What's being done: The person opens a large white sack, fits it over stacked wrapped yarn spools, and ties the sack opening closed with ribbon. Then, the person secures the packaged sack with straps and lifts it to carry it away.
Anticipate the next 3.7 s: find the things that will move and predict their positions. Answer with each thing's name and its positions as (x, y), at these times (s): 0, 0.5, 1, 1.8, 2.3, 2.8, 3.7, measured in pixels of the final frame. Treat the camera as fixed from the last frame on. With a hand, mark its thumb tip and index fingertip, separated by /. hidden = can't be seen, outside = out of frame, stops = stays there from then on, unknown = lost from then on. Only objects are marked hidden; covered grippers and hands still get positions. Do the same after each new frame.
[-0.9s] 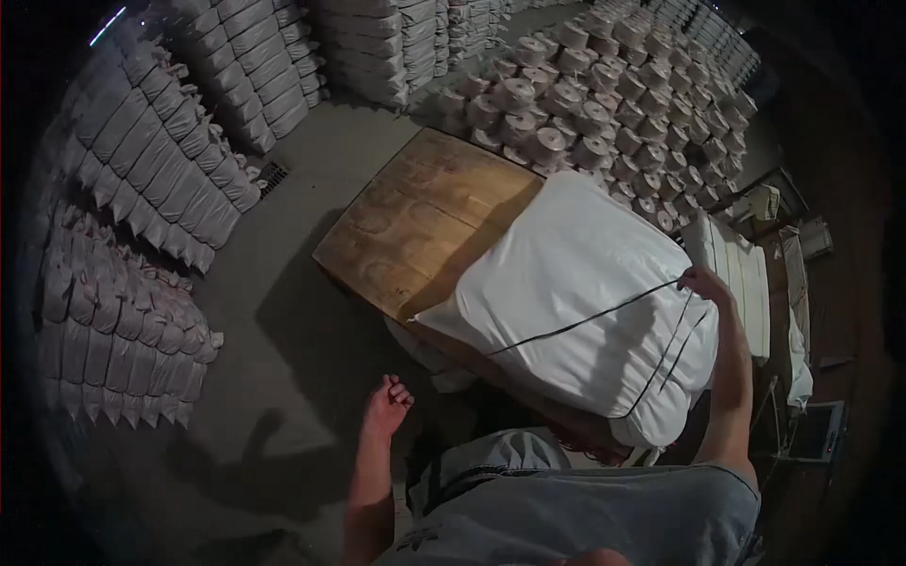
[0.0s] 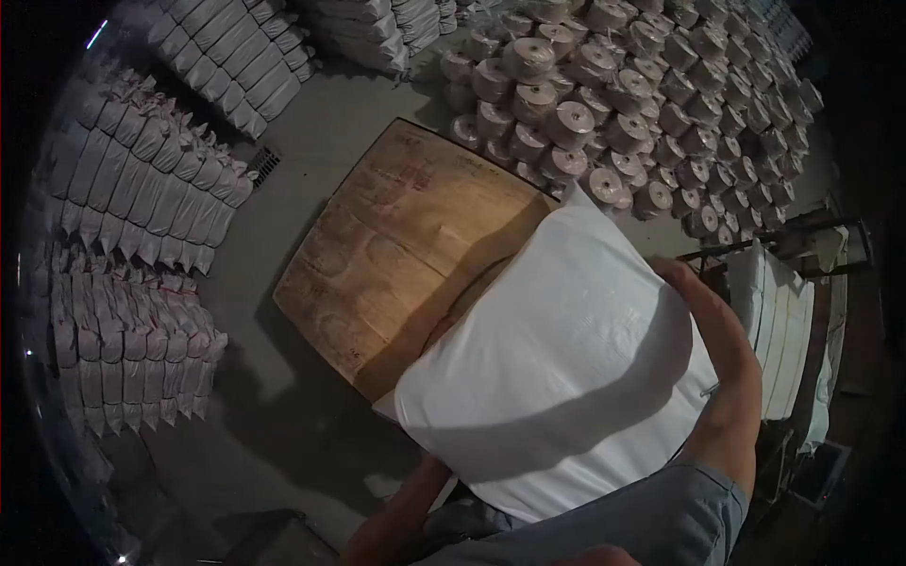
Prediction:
large white sack: (559, 361) (547, 392) (545, 401) stops
thin black strap: (470, 287) (510, 290) (579, 294) (585, 297) (564, 300) (564, 292) (572, 282)
left hand: (463, 414)/(477, 414) (434, 496)/(442, 491) (569, 315)/(566, 302) (596, 307)/(581, 331) (578, 317)/(571, 320) (594, 325)/(582, 338) (562, 286)/(561, 286)
right hand: (628, 268)/(630, 266) (635, 290)/(631, 281) (607, 325)/(612, 322) (585, 306)/(582, 299) (560, 259)/(567, 260) (544, 252)/(548, 251) (575, 267)/(578, 267)

